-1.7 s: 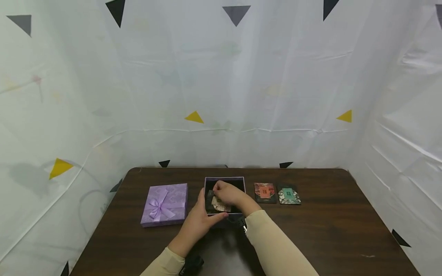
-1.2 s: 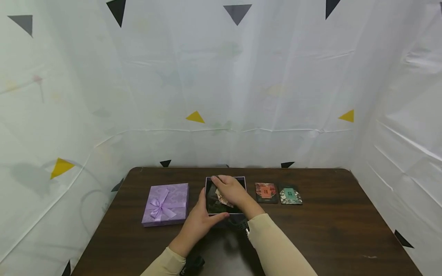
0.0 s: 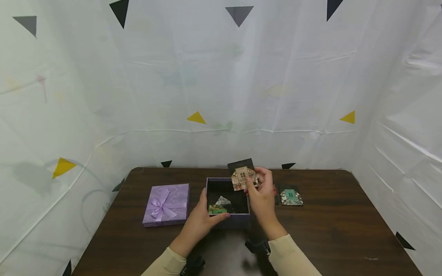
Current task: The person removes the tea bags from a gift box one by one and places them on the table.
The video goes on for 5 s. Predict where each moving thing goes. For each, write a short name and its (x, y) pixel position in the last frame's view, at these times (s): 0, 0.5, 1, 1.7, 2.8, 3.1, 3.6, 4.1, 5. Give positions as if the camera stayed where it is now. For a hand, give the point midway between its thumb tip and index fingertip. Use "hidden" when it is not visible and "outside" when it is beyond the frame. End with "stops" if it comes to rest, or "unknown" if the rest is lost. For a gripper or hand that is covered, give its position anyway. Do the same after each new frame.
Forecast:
beige and black tea bag: (243, 176) (268, 182) (292, 186) (325, 194) (315, 197) stops
right hand: (250, 171) (275, 176) (297, 181) (329, 190) (313, 197) (314, 196) (321, 195) (325, 190) (251, 178)

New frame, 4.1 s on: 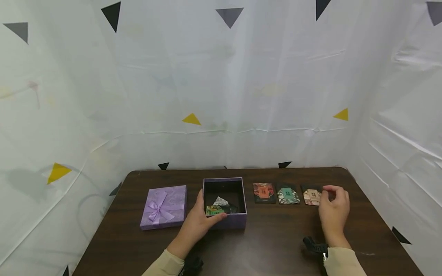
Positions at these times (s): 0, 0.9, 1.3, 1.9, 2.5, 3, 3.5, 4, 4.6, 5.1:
green and black tea bag: (215, 211) (215, 211) (215, 211) (215, 211) (215, 211) (215, 211) (215, 208) (215, 206) (217, 195) (220, 192)
right hand: (321, 187) (247, 178) (222, 185) (215, 197) (217, 199) (218, 199) (221, 202) (220, 200) (221, 184) (221, 176)

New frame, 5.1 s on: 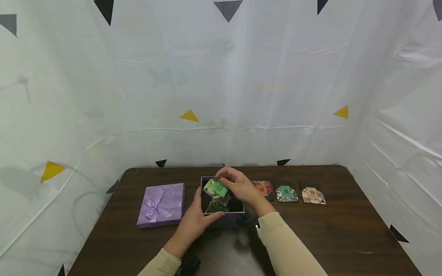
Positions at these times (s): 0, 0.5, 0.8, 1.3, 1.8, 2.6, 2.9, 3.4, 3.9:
green and black tea bag: (218, 191) (220, 182) (225, 183) (247, 187) (260, 204) (266, 220) stops
right hand: (219, 174) (223, 173) (229, 174) (249, 178) (263, 193) (264, 211) stops

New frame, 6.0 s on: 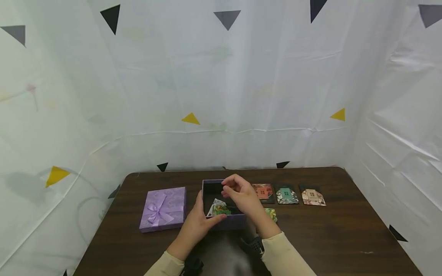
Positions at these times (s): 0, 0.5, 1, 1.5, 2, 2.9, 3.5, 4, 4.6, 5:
green and black tea bag: (222, 210) (222, 210) (222, 210) (220, 211) (216, 207) (214, 202) (220, 187) (247, 188) (275, 201) (288, 205)
right hand: (224, 184) (218, 193) (216, 198) (219, 207) (221, 209) (217, 193) (225, 184) (250, 182) (276, 194) (288, 198)

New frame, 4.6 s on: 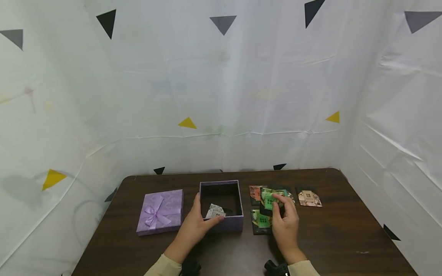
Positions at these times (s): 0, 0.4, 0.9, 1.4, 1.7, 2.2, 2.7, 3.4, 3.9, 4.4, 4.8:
green and black tea bag: (271, 202) (284, 206) (288, 217) stops
right hand: (272, 195) (285, 199) (290, 207) (289, 210) (285, 209) (289, 205) (295, 201) (240, 186) (218, 186) (217, 190) (213, 198)

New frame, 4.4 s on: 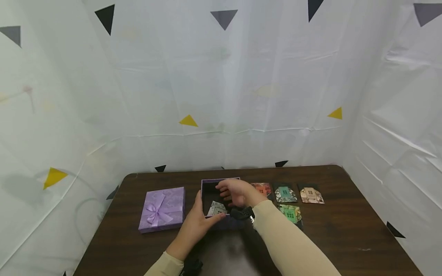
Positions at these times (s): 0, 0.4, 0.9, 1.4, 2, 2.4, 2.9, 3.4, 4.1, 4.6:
white and black tea bag: (217, 209) (217, 209) (214, 209) (213, 207) (211, 204) (214, 193) (228, 186) (273, 191) (317, 212) (320, 215)
right hand: (218, 188) (215, 196) (219, 203) (216, 204) (213, 198) (217, 187) (234, 178) (279, 188) (323, 206) (324, 210)

